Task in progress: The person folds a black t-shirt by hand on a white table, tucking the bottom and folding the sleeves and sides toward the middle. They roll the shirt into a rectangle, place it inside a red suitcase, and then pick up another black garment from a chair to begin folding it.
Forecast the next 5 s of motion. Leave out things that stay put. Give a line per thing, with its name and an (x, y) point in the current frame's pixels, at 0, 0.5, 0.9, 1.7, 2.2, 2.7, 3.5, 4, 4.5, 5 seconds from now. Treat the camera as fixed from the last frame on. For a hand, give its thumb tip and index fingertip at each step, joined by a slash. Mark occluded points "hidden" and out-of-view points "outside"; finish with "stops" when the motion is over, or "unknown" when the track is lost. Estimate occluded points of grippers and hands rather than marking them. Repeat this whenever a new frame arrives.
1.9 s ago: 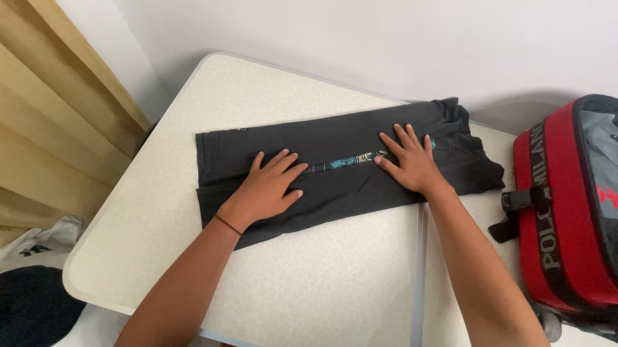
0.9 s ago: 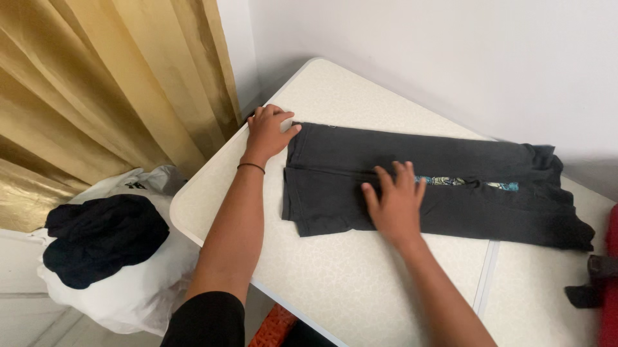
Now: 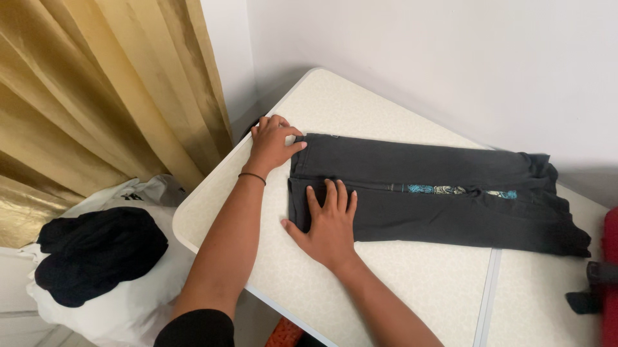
black t-shirt with white lettering: (435, 194) (430, 194) (431, 194) (430, 194) (415, 201) (441, 203) (444, 210) (438, 204) (437, 213) (436, 210)
left hand: (304, 147)/(300, 140) (308, 154)/(300, 141) (306, 153)/(305, 137) (305, 151)/(301, 143) (290, 142)/(288, 144) (361, 127)/(360, 112) (422, 155)/(417, 141) (405, 176)/(409, 151) (403, 206)/(387, 165) (397, 193)/(389, 186)
right hand: (284, 221)/(311, 191) (302, 213)/(307, 191) (306, 211)/(306, 191) (310, 210)/(307, 193) (301, 215)/(298, 220) (395, 202)/(382, 192) (434, 222)/(454, 215) (437, 218)/(456, 205) (456, 225)/(475, 204) (464, 234)/(468, 223)

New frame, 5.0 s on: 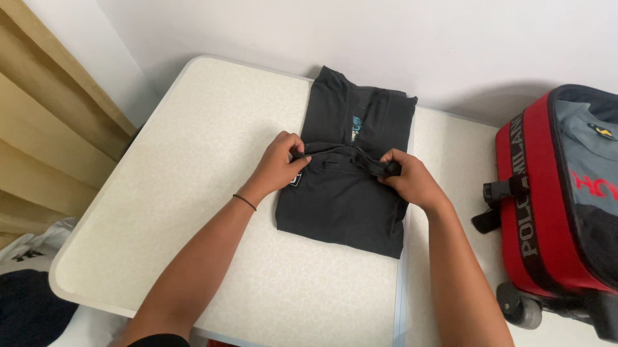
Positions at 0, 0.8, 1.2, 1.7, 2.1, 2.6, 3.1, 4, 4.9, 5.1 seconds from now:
black t-shirt with white lettering: (348, 166) (349, 168) (349, 165) (347, 166) (348, 166) (349, 166) (354, 166) (357, 166) (362, 169) (361, 169)
left hand: (308, 159)/(298, 155) (307, 155)/(299, 136) (306, 155)/(299, 137) (301, 149)/(296, 134) (308, 153)/(301, 136) (310, 152)/(298, 133) (314, 159)/(308, 130) (316, 154)/(313, 130) (336, 166)/(323, 139) (322, 169)/(302, 149)
right hand: (379, 180)/(381, 169) (400, 172)/(421, 184) (403, 165)/(403, 174) (388, 192)/(398, 170) (383, 181)/(394, 173) (390, 171)/(402, 166) (393, 177)/(407, 161) (400, 170)/(421, 149) (378, 180)/(397, 157) (394, 186)/(422, 170)

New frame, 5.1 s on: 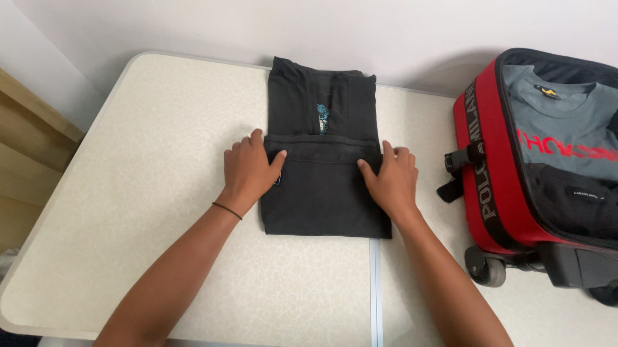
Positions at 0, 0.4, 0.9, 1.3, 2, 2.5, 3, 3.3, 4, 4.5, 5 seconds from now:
black t-shirt with white lettering: (323, 152) (324, 151) (324, 151) (323, 150) (324, 151) (325, 154) (324, 151) (323, 151) (323, 152) (324, 156) (328, 172)
left hand: (284, 156)/(261, 139) (282, 159)/(269, 132) (274, 158)/(263, 136) (274, 165)/(265, 139) (317, 214)/(305, 168) (309, 221)/(301, 175) (253, 190)/(275, 185) (262, 197)/(281, 191) (263, 201)/(280, 196) (261, 205)/(278, 202) (268, 216)/(280, 212)
right hand: (358, 165)/(383, 146) (370, 171)/(383, 161) (379, 168)/(392, 150) (376, 175)/(393, 155) (335, 201)/(343, 168) (360, 211)/(370, 174) (392, 211)/(367, 186) (392, 214)/(365, 189) (385, 216)/(363, 198) (389, 214)/(369, 205) (383, 216)/(374, 216)

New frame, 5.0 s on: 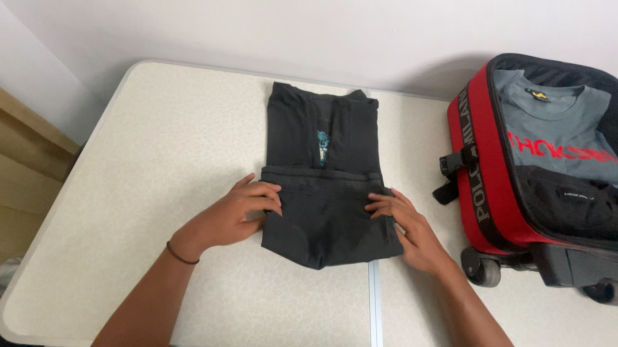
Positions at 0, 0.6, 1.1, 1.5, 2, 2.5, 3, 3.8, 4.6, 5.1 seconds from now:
black t-shirt with white lettering: (325, 179) (337, 165) (331, 170) (328, 167) (323, 170) (326, 168) (327, 158) (324, 165) stops
left hand: (266, 225)/(278, 220) (275, 142)/(285, 151) (290, 132)/(276, 136) (275, 120)/(268, 129) (276, 121)/(268, 130) (280, 150)/(266, 156) (279, 147)/(272, 144) (273, 171)/(273, 148) (283, 168)/(295, 150) (276, 118)/(275, 117)
right hand: (381, 223)/(372, 222) (410, 154)/(394, 156) (378, 146)/(389, 152) (387, 142)/(389, 148) (373, 144)/(381, 147) (377, 162)/(392, 158) (379, 154)/(384, 155) (378, 166)/(386, 158) (375, 172)/(366, 149) (375, 125)/(382, 123)

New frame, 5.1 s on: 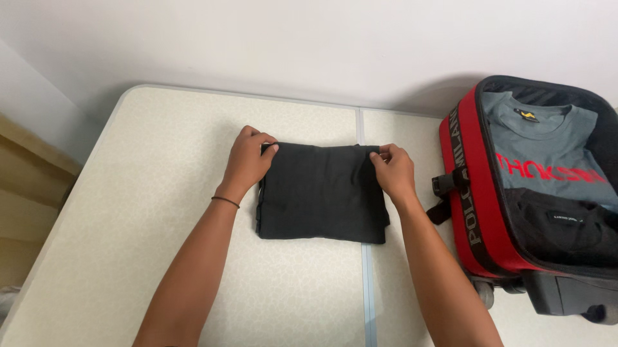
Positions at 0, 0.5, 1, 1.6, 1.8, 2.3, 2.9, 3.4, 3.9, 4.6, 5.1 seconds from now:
black t-shirt with white lettering: (322, 192) (320, 190) (323, 189) (322, 186) (324, 189) (324, 189) (322, 190) (323, 193) (319, 196) (321, 196) (337, 187)
left hand: (275, 148)/(274, 146) (263, 143)/(260, 145) (275, 141)/(268, 146) (270, 141)/(266, 143) (274, 156)/(254, 154) (270, 161)/(262, 168) (276, 172)/(262, 162) (312, 206)/(299, 170) (310, 225)/(285, 177) (306, 238)/(286, 180) (279, 205)/(272, 175)
right hand: (373, 154)/(381, 151) (379, 150)/(380, 154) (373, 142)/(379, 150) (375, 143)/(382, 151) (369, 162)/(384, 173) (378, 173)/(381, 184) (377, 183)/(384, 187) (328, 197)/(334, 170) (330, 198)/(349, 169) (327, 213)/(349, 182) (357, 197)/(359, 163)

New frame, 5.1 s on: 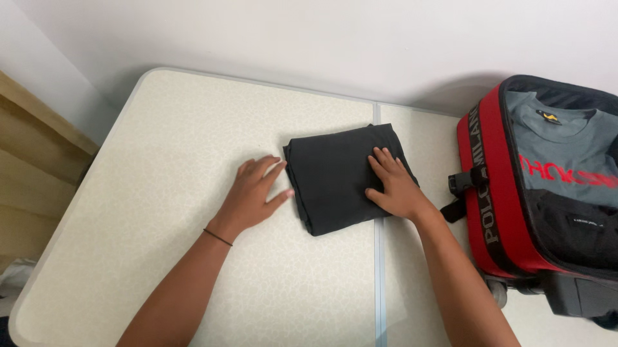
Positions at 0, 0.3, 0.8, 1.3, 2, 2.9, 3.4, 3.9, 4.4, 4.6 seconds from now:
black t-shirt with white lettering: (348, 177) (351, 176) (358, 172) (354, 164) (323, 181) (324, 178) (329, 176) (330, 177) (325, 187) (327, 186)
left hand: (290, 192)/(284, 163) (249, 162)/(248, 150) (244, 159)/(243, 149) (246, 160)/(246, 150) (249, 151)/(236, 131) (283, 144)/(271, 138) (286, 140)/(263, 134) (285, 165)/(274, 178) (277, 165)/(257, 169) (277, 140)/(266, 145)
right hand: (368, 189)/(371, 154) (295, 192)/(317, 167) (317, 187)/(285, 167) (332, 175)/(305, 147) (377, 172)/(369, 138) (375, 145)/(380, 141) (385, 144)/(387, 143) (387, 142)/(392, 146) (377, 147)/(389, 153) (379, 142)/(385, 146)

